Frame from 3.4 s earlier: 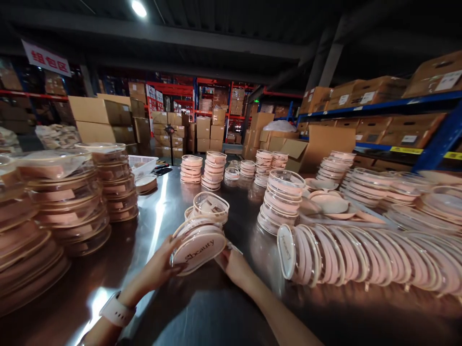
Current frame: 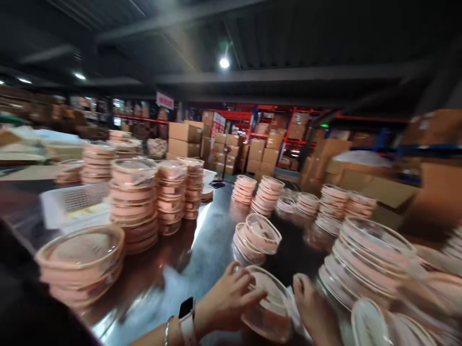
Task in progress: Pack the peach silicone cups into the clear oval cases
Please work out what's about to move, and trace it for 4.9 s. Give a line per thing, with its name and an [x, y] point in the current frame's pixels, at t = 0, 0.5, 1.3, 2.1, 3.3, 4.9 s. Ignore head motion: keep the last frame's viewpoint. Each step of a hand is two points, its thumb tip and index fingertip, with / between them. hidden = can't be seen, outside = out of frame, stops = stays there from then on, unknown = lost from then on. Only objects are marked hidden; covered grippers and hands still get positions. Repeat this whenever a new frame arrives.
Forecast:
clear oval beauty case: [267, 303] [109, 242] [65, 245] [115, 230] stops
clear oval beauty case: [263, 233] [263, 233] [263, 233] [263, 233] [256, 251] [266, 271]
left hand: [251, 314]/[267, 296] [97, 276]/[117, 260] [98, 257]/[114, 247] unknown
right hand: [287, 284]/[283, 288] [266, 299]/[264, 283] [268, 300]/[265, 283] [267, 307]/[256, 308] [271, 264]/[270, 243] [254, 285]/[251, 304]

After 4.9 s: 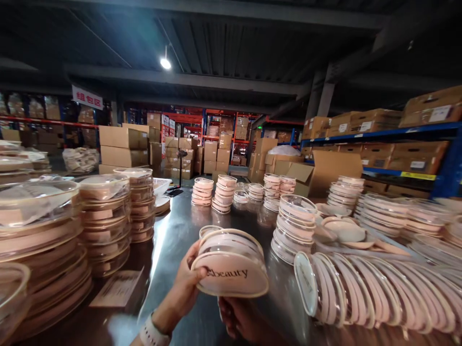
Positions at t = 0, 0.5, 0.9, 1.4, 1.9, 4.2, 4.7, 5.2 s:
clear oval beauty case: [230, 264] [218, 278] [219, 265] [192, 241] [187, 256] [222, 260] [235, 260] [227, 261]
left hand: [204, 267]/[207, 238] [199, 263]/[202, 245] [196, 272]/[205, 282] [169, 250]/[182, 246] [192, 274]/[194, 252] [198, 257]/[204, 255] [220, 282]/[216, 256] [215, 284]/[214, 243]
right hand: [221, 284]/[222, 303] [239, 276]/[235, 259] [234, 278]/[235, 282] [256, 252]/[256, 264] [253, 256]/[260, 278] [231, 269]/[234, 252] unknown

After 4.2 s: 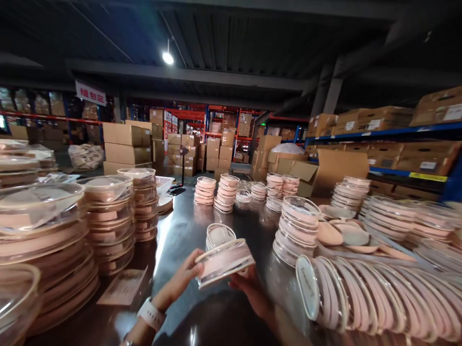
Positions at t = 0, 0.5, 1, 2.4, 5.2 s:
clear oval beauty case: [224, 262] [237, 264] [229, 264] hidden hidden
clear oval beauty case: [220, 236] [220, 236] [220, 236] [211, 256] [188, 259]
left hand: [201, 260]/[207, 256] [223, 285]/[219, 258] [218, 288]/[217, 245] [209, 264]/[203, 253] [179, 240]/[177, 241]

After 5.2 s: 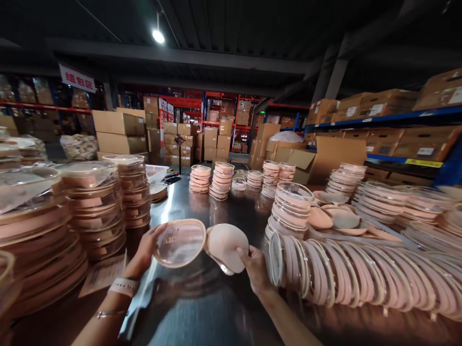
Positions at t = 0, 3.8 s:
clear oval beauty case: [179, 242] [166, 245]
left hand: [168, 224]/[168, 225] [213, 267]/[213, 264]
right hand: [236, 246]/[237, 251] [214, 204]/[216, 195]

